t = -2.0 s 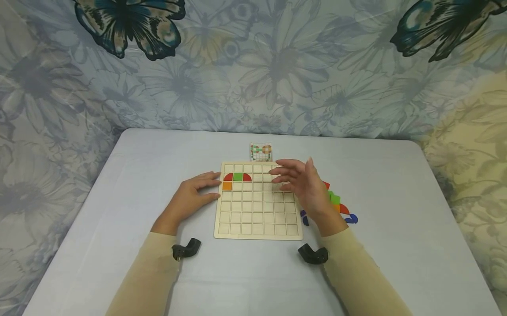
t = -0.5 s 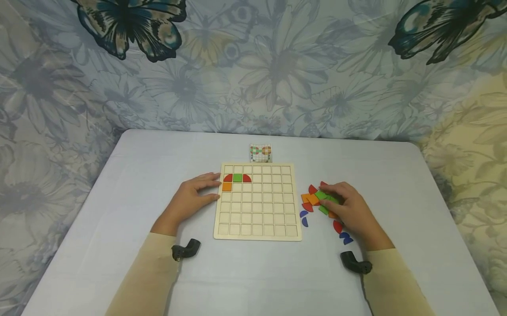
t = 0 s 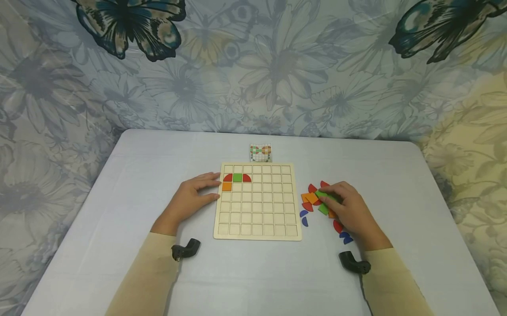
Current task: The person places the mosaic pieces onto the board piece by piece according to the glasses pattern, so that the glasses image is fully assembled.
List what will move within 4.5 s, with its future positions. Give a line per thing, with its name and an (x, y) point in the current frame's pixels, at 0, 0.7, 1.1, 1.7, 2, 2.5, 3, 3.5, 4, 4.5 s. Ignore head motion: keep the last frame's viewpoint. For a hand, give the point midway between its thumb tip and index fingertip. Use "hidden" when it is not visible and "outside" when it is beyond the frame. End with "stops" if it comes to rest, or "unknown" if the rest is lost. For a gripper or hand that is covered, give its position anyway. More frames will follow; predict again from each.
green square mosaic tile: (321, 194) (329, 184) (316, 184) (279, 187) (263, 185) (247, 185) stops
right hand: (327, 196) (340, 185) (326, 183) (288, 185) (270, 183) (255, 182) (257, 182) (256, 179) (280, 168) (328, 162)

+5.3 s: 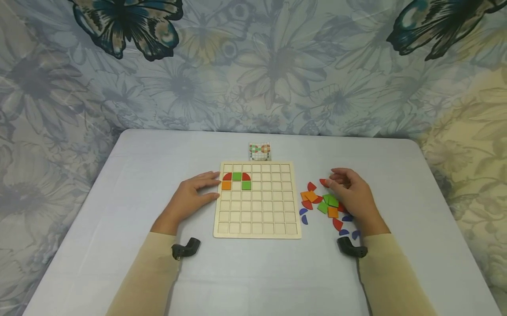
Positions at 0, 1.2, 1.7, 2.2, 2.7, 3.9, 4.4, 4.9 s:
red quarter-circle mosaic tile: (324, 183) (328, 179) (324, 178) (298, 187) (284, 194) (249, 188) (248, 194) (248, 196)
right hand: (337, 174) (337, 180) (331, 175) (307, 186) (286, 193) (255, 186) (255, 190) (254, 191)

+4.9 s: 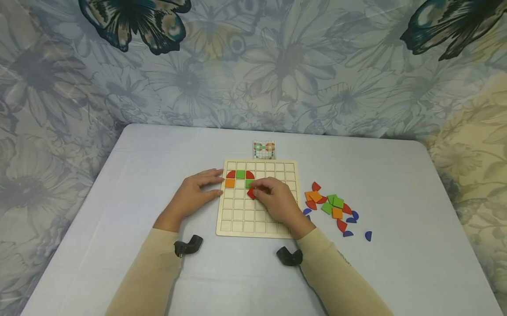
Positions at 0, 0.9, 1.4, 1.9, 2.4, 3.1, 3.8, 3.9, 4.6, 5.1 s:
right hand: (258, 190) (259, 190) (260, 188) (254, 193) (255, 195) (254, 190) (274, 166) (281, 165) (336, 162) (334, 176)

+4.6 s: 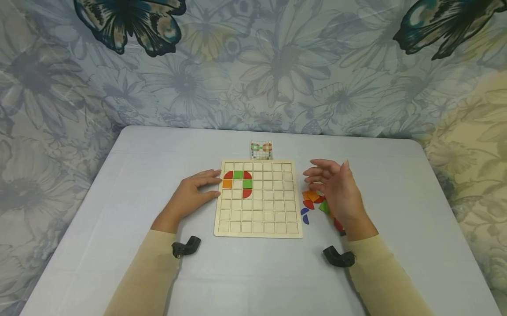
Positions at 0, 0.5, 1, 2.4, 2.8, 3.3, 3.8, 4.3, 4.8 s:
orange square mosaic tile: (313, 196) (313, 196) (313, 195) (310, 187) (294, 189) (263, 190) (242, 190) (237, 193) (236, 194)
right hand: (332, 161) (331, 175) (320, 194) (320, 184) (303, 188) (271, 189) (249, 187) (244, 190) (243, 191)

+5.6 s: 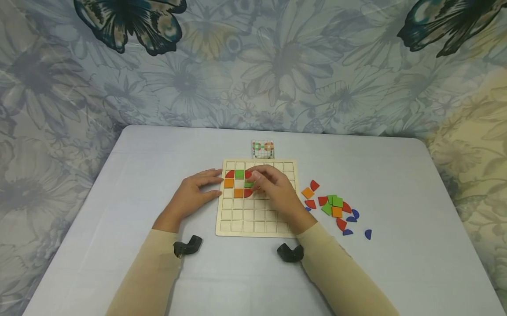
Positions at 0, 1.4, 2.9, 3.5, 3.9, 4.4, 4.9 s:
red quarter-circle mosaic tile: (314, 185) (314, 185) (315, 185) (311, 183) (315, 180) (301, 182) (280, 192)
right hand: (257, 172) (337, 160) (321, 186) (321, 187) (324, 184) (308, 187) (287, 193)

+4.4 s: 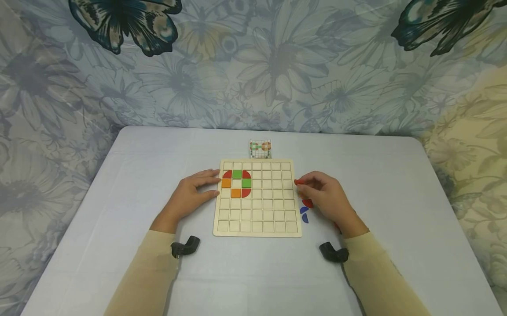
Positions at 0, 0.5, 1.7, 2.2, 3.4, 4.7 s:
red quarter-circle mosaic tile: (298, 182) (277, 192) (227, 191) stops
right hand: (305, 186) (284, 192) (235, 189) (234, 192) (232, 188) (259, 168)

